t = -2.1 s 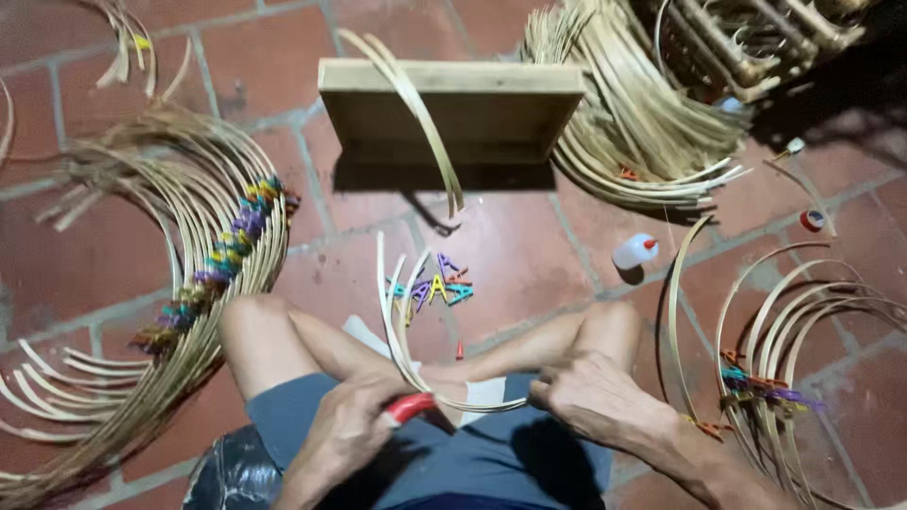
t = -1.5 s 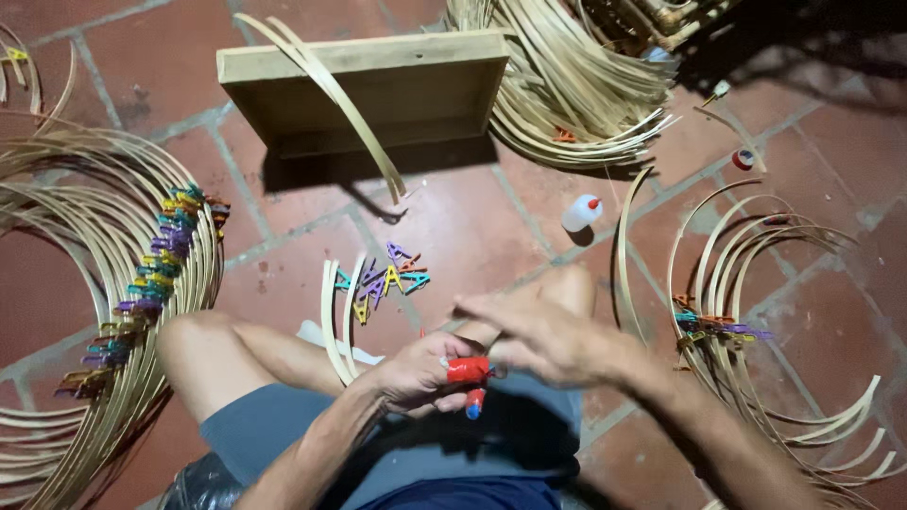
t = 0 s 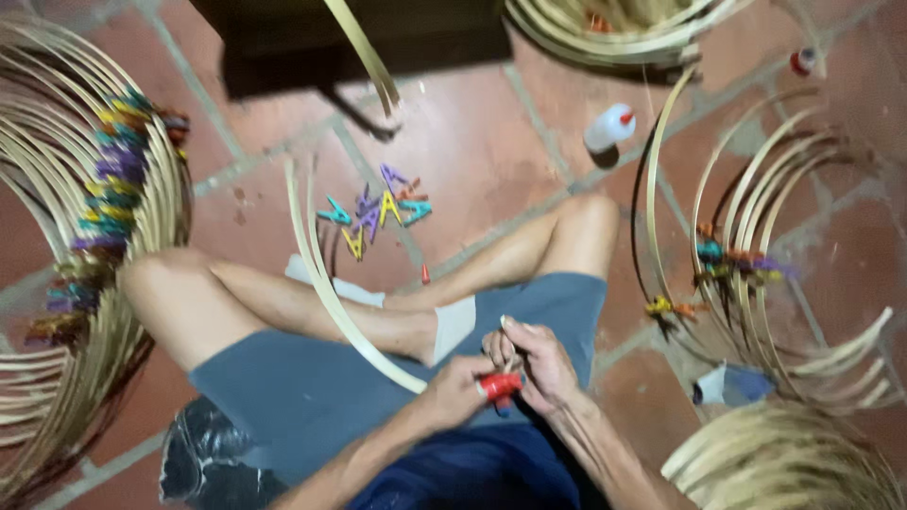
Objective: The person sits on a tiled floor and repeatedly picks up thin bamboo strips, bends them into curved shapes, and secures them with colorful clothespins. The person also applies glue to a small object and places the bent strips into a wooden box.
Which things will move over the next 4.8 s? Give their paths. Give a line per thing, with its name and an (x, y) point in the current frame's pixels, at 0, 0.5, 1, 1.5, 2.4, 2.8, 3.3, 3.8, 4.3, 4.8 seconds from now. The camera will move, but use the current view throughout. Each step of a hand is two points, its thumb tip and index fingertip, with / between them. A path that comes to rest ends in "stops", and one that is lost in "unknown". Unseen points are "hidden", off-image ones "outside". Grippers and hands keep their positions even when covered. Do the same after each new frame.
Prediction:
pair of curved bamboo strips: (390, 371) (270, 173) outside outside outside outside outside outside outside hidden
pair of curved bamboo strips: hidden hidden hidden outside (286, 135) (364, 330) (352, 357) (363, 351) (370, 339) outside
left hand: (512, 380)/(509, 391) (479, 255)/(501, 208) (436, 137)/(428, 123) (432, 142)/(433, 112) (486, 253)/(517, 204) (478, 325)/(474, 339) (477, 329)/(497, 332) (499, 355)/(516, 336) (500, 361)/(517, 329) (457, 123)/(455, 109)
right hand: (511, 321)/(511, 358) (589, 169)/(575, 164) (574, 77)/(573, 72) (621, 8)/(631, 11) (508, 236)/(516, 231) (514, 316)/(524, 307) (563, 257)/(533, 229) (519, 287)/(511, 317) (537, 296)/(518, 321) (578, 78)/(592, 58)

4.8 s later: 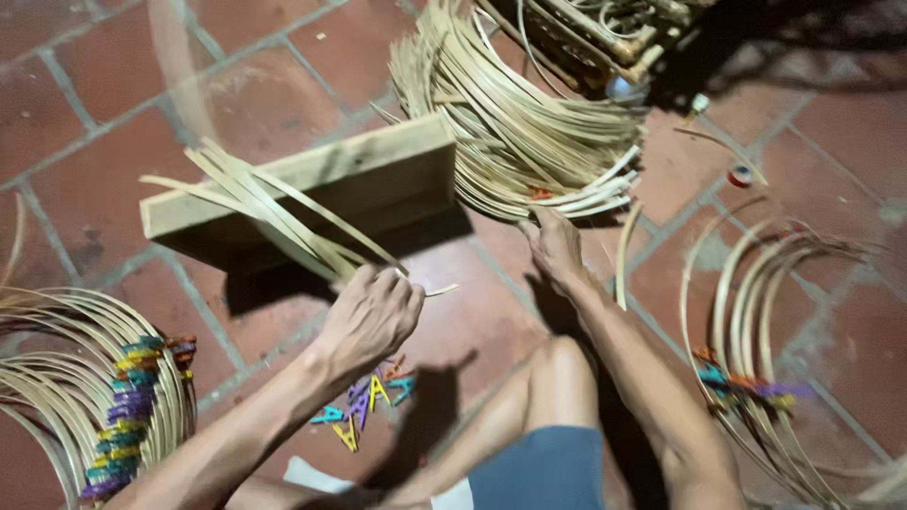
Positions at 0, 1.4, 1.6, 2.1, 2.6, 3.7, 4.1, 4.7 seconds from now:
pair of curved bamboo strips: (248, 205) (290, 235) (290, 235) (290, 235) (290, 235) (290, 235) (290, 235) hidden
pair of curved bamboo strips: hidden (601, 305) (519, 286) outside outside outside (301, 184) (304, 205)
left hand: (407, 308)/(403, 296) (423, 340)/(427, 310) (447, 491)/(473, 456) outside outside outside (400, 325)/(389, 325) (396, 288)/(394, 275)
right hand: (522, 225)/(530, 206) (612, 414)/(578, 418) (548, 488)/(541, 472) outside/(524, 508) (555, 471)/(533, 422) (547, 467)/(519, 467) (511, 252)/(512, 243) (545, 208)/(541, 203)

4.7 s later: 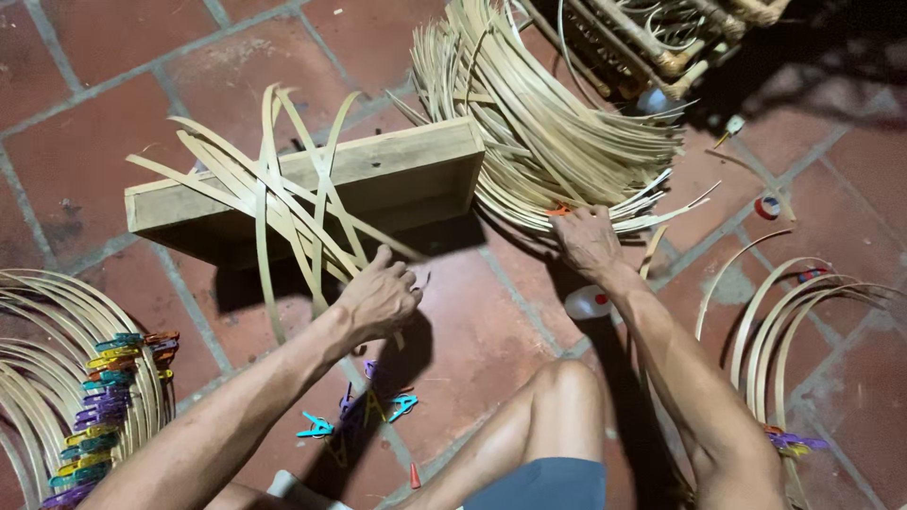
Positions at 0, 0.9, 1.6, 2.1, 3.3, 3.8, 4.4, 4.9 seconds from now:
pair of curved bamboo strips: (546, 220) (869, 227) outside outside outside (298, 477) (310, 475) (310, 475)
pair of curved bamboo strips: hidden hidden hidden hidden hidden (535, 230) (792, 356) outside
left hand: (404, 312)/(403, 298) (343, 448)/(344, 422) outside outside outside/(451, 495) (439, 451)/(440, 431) (437, 468)/(433, 443) outside
right hand: (566, 236)/(563, 231) (874, 376)/(827, 357) outside outside/(464, 496) (518, 439)/(500, 433) (540, 236)/(544, 225) (715, 435)/(691, 409) outside

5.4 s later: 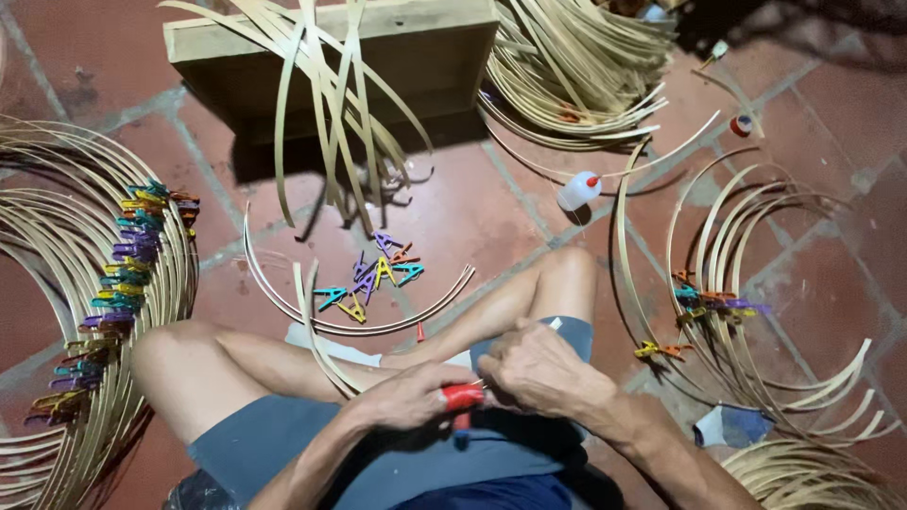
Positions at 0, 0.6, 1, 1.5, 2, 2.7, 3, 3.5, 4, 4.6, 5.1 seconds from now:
pair of curved bamboo strips: (361, 394) (366, 392) (376, 392) (362, 381) (321, 306) (328, 319) stops
pair of curved bamboo strips: hidden hidden hidden hidden hidden (560, 86) (679, 117) (594, 178) (361, 388) (358, 390) (357, 382)
left hand: (457, 396)/(470, 401) (494, 354)/(506, 363) (503, 374)/(522, 370) (503, 384)/(510, 372) (459, 302)/(457, 277) (455, 310)/(446, 285) (453, 311)/(449, 287) (479, 383)/(487, 364) (451, 380)/(462, 365) (476, 367)/(495, 370) (497, 388)/(505, 397)
right hand: (486, 395)/(497, 361) (563, 294)/(539, 281) (536, 317)/(519, 331) (511, 330)/(506, 346) (528, 157)/(531, 155) (590, 104)/(598, 106) (694, 247)/(679, 260) (522, 362)/(523, 347) (503, 356)/(516, 339) (554, 291)/(522, 285) (519, 324)/(509, 353)

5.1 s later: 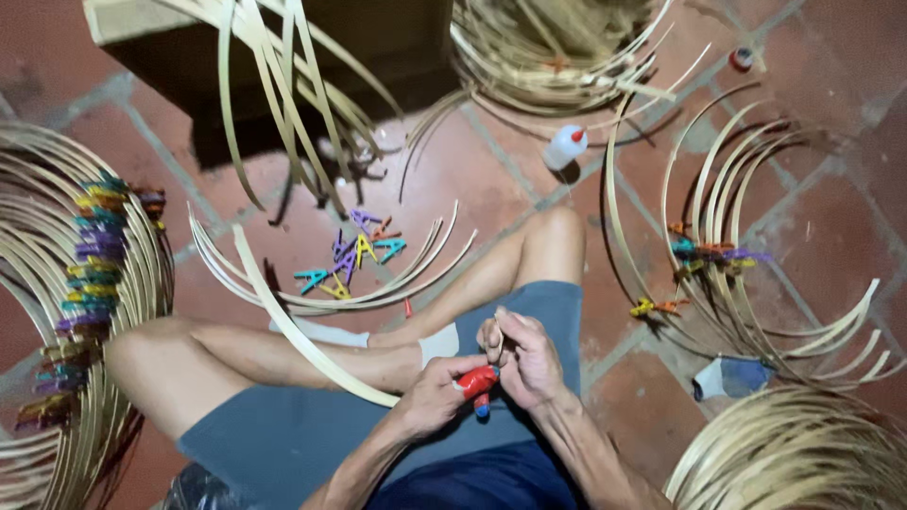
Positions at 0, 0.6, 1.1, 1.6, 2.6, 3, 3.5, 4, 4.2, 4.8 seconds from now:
pair of curved bamboo strips: (347, 382) (348, 372) (333, 339) (311, 281) (306, 304) stops
pair of curved bamboo strips: hidden hidden hidden (523, 87) (465, 207) (300, 396) (300, 405) (320, 383) (311, 375) (320, 357)
left hand: (490, 376)/(499, 384) (493, 378)/(502, 353) (470, 342)/(478, 306) (442, 296)/(444, 273) (452, 337)/(436, 308) (414, 398)/(419, 363) (444, 375)/(461, 352) (470, 370)/(475, 336) (465, 367)/(472, 336) (471, 376)/(475, 365)
right hand: (507, 311)/(499, 340) (509, 304)/(505, 337) (510, 259)/(500, 274) (526, 108)/(526, 106) (510, 346)/(509, 334) (494, 353)/(492, 341) (490, 312)/(469, 279) (487, 310)/(478, 325) (506, 322)/(486, 328) (480, 319)/(477, 336)

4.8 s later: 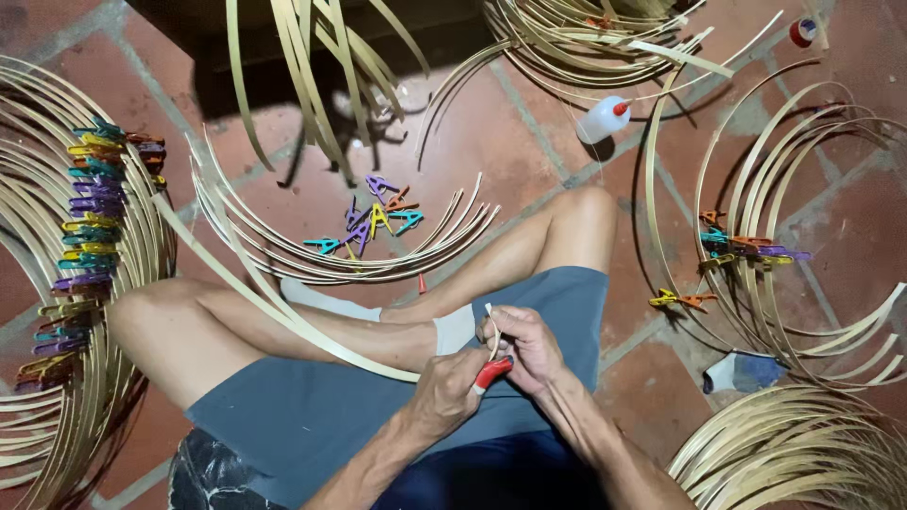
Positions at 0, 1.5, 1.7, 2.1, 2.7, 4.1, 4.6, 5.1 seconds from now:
pair of curved bamboo strips: (329, 344) (311, 273) (318, 280) stops
pair of curved bamboo strips: hidden (562, 14) outside outside outside (613, 147) (437, 288) (410, 319)
left hand: (483, 372)/(488, 362) (443, 285)/(440, 254) (442, 286)/(440, 256) (445, 282)/(441, 255) (439, 288)/(441, 257) (605, 303)/(599, 286) (506, 405)/(507, 386) (404, 343)/(416, 317)
right hand: (495, 313)/(491, 330) (584, 44)/(592, 44) outside outside outside (605, 192)/(600, 159) (471, 297)/(468, 287) (484, 312)/(488, 304)

